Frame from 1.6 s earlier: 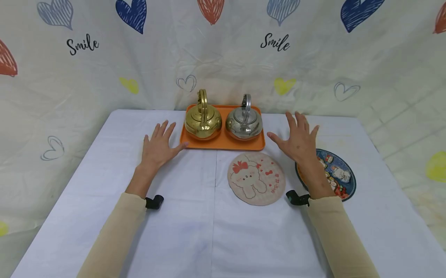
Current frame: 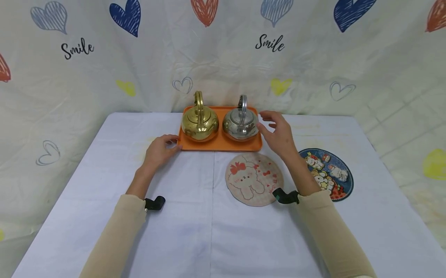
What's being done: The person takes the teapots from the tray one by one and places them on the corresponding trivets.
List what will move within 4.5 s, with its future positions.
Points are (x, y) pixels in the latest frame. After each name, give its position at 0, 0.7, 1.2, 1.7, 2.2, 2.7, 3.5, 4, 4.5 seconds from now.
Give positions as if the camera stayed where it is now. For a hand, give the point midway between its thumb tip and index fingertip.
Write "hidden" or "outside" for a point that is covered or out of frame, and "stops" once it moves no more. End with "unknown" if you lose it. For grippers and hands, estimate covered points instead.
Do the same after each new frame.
right hand: (265, 119) (254, 117) (249, 113) stops

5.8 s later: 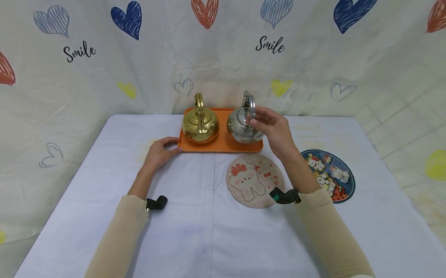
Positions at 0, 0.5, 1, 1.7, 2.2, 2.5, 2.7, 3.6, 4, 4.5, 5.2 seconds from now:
silver teapot: (245, 125) (249, 127) (252, 126) (258, 128) (261, 129) (262, 130) (263, 130) (267, 131) (270, 132) (274, 132) (282, 135)
right hand: (256, 115) (261, 116) (266, 116) (272, 118) (275, 119) (277, 120) (277, 120) (282, 122) (285, 123) (290, 123) (299, 126)

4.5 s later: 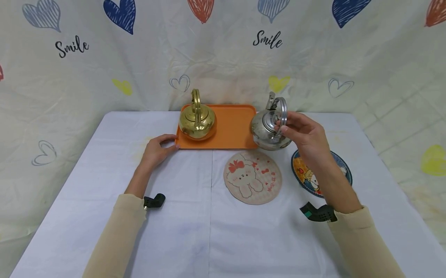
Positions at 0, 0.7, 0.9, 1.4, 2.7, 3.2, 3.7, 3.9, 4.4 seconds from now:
silver teapot: (271, 129) (279, 132) (281, 132) (286, 135) (304, 142) (309, 146) (314, 150) (315, 152) (320, 155)
right hand: (288, 120) (297, 123) (300, 124) (306, 127) (326, 137) (332, 141) (337, 144) (340, 145) (345, 148)

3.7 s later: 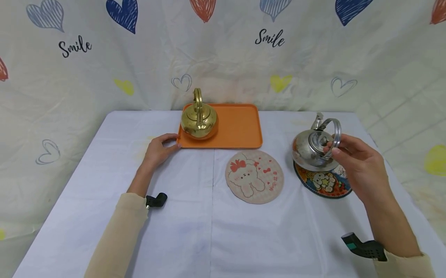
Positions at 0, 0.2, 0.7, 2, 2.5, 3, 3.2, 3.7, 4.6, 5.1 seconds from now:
silver teapot: (316, 149) (318, 151) (323, 154) (327, 162) stops
right hand: (340, 144) (343, 144) (348, 148) (353, 153) (351, 156) (352, 150) (356, 147) (364, 134) (343, 122) (318, 121)

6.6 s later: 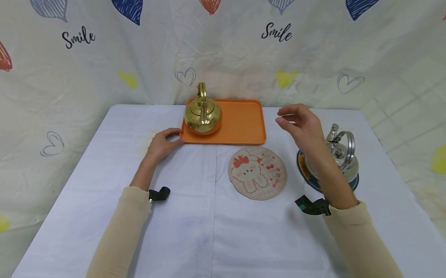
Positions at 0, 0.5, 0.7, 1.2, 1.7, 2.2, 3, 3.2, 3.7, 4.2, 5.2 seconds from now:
right hand: (284, 115) (273, 116) (266, 117) (256, 117) (250, 117) (243, 119) (235, 120) (232, 120) (227, 118) (223, 116) (214, 118)

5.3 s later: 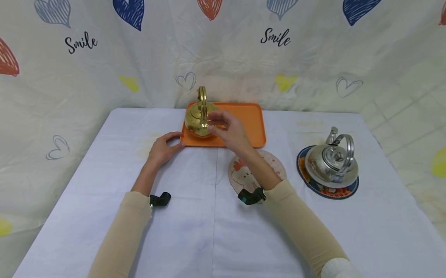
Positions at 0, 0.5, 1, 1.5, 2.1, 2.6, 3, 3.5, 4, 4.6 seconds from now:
right hand: (214, 122) (210, 123) (208, 123) (205, 124) (208, 120) (211, 115) (210, 114) (209, 111) stops

